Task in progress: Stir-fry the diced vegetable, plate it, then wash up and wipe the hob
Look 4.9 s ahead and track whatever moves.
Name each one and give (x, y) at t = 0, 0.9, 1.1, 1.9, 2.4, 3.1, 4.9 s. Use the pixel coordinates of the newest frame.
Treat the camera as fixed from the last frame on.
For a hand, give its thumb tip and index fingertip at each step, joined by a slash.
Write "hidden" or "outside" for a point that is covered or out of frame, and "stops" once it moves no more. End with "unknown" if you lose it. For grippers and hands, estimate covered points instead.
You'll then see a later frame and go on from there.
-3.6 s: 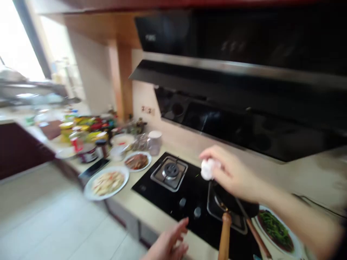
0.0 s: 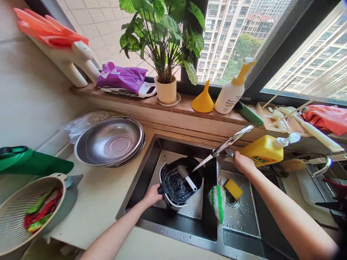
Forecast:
white air fryer basket with black interior: (180, 183) (186, 179) (188, 185) (190, 180) (191, 178) (189, 173) (182, 168)
black perforated air fryer tray: (179, 185) (186, 183) (192, 190) (223, 175) stops
white-handled dish brush: (187, 178) (188, 170) (183, 169) (192, 163) (185, 164) (182, 176) (197, 184)
chrome faucet lever: (230, 152) (236, 158) stops
left hand: (161, 197)/(164, 192) (166, 195)/(169, 191) (167, 193)/(170, 189) unknown
right hand: (235, 158)/(236, 157) (197, 179)/(196, 180) (195, 175)/(193, 175) (204, 166)/(200, 166) (200, 174)/(195, 172) (195, 181)/(191, 181) (214, 194)/(208, 191)

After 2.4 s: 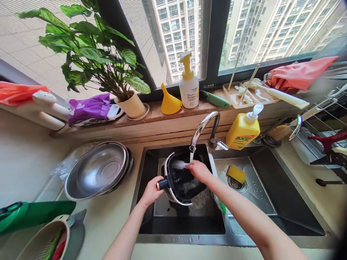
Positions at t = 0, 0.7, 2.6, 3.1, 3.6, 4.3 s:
white air fryer basket with black interior: (184, 178) (182, 175) (168, 173) (185, 178) (185, 183) (186, 170)
white-handled dish brush: (181, 165) (181, 179) (198, 182) (177, 183) (180, 188) (180, 176)
left hand: (161, 189)/(165, 182) (163, 193)/(163, 190) (177, 160)/(176, 159) (158, 187)/(160, 180) (160, 193)/(163, 187) (166, 187)/(164, 180)
right hand: (192, 172)/(188, 171) (188, 180)/(185, 182) (210, 187)/(205, 186) (189, 175)/(185, 175) (187, 179)/(186, 180) (187, 180)/(187, 181)

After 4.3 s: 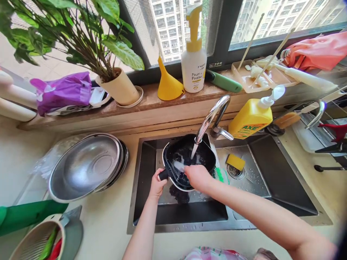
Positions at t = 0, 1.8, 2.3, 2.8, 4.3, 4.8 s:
white air fryer basket with black interior: (188, 162) (167, 173) (166, 163) (158, 165) (158, 176) (159, 179)
black perforated air fryer tray: (200, 160) (200, 160) (200, 160) (200, 160) (183, 164) (189, 161)
white-handled dish brush: (181, 167) (206, 177) (202, 177) (196, 173) (182, 160) (193, 174)
left hand: (167, 180)/(165, 173) (175, 168)/(178, 166) (172, 158)/(174, 157) (162, 164)/(165, 160) (157, 178)/(161, 172) (157, 179)/(161, 172)
right hand: (191, 173)/(190, 174) (212, 191)/(208, 181) (201, 179)/(199, 179) (203, 180)/(200, 178) (184, 165)/(186, 165) (190, 162)/(191, 164)

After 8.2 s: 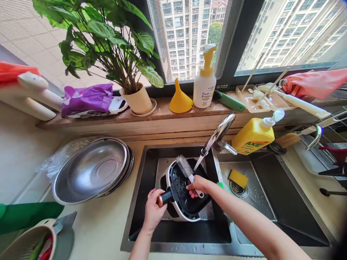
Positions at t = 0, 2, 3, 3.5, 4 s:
black perforated air fryer tray: (186, 189) (184, 183) (186, 183) (185, 180) (189, 180)
white-handled dish brush: (189, 174) (186, 191) (191, 188) (196, 181) (202, 175)
left hand: (163, 202)/(165, 195) (169, 201)/(170, 196) (178, 205)/(174, 200) (175, 201)/(174, 198) (177, 197)/(176, 194)
right hand: (184, 189)/(188, 185) (195, 183)/(195, 181) (194, 186)/(194, 185) (188, 186)/(189, 186) (213, 176)/(214, 175)

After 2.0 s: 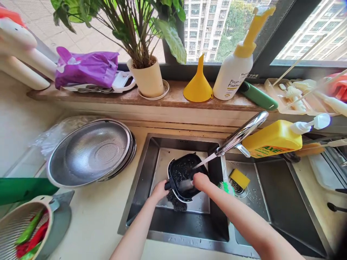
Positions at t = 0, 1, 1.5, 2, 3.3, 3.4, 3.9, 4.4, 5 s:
white air fryer basket with black interior: (186, 177) (189, 178) (189, 177) (192, 178) (172, 211) (171, 216) (172, 225) (173, 235) (184, 186)
black perforated air fryer tray: (185, 176) (188, 177) (187, 173) (192, 174) hidden hidden hidden hidden (183, 186)
white-handled dish brush: (187, 185) (194, 183) (200, 178) (207, 172) (175, 211) (177, 218) hidden hidden (224, 160)
left hand: (169, 191)/(170, 187) (178, 198)/(175, 192) (176, 193)/(175, 190) (179, 190)/(177, 186) (175, 215)/(170, 215) (178, 221)/(176, 216) unknown
right hand: (197, 178)/(198, 176) (197, 182)/(197, 180) (191, 181)/(192, 180) (220, 175)/(220, 174) (175, 218)/(172, 222) (173, 221)/(170, 227) (169, 245)/(172, 252) unknown

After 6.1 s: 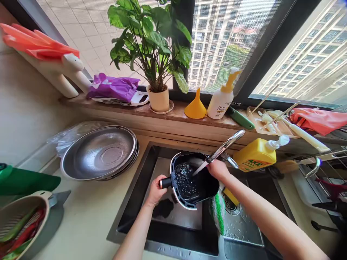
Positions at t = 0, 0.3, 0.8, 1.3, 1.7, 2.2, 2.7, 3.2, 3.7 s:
white air fryer basket with black interior: (194, 180) (191, 183) (191, 178) (185, 179) (187, 182) (188, 178) (185, 182) (186, 184) (185, 189)
black perforated air fryer tray: (188, 182) (187, 184) (186, 179) (185, 177) (187, 185) (184, 178) (186, 180) (190, 183) (188, 190)
white-handled dish brush: (203, 175) (188, 188) (186, 189) (182, 185) (194, 171) (194, 191) (188, 197) (190, 200) (222, 165)
left hand: (166, 189)/(167, 184) (164, 191)/(164, 184) (166, 189)/(165, 180) (160, 188)/(162, 181) (160, 188)/(162, 183) (161, 190)/(163, 183) (163, 190)/(167, 182) (165, 189)/(170, 182) (160, 196)/(164, 188)
right hand: (206, 169)/(205, 169) (202, 179)/(200, 181) (193, 187)/(192, 189) (196, 184)/(196, 186) (203, 180)/(202, 180) (202, 185)/(199, 187) (198, 191)/(197, 195) (205, 200)/(204, 203) (232, 173)/(228, 172)

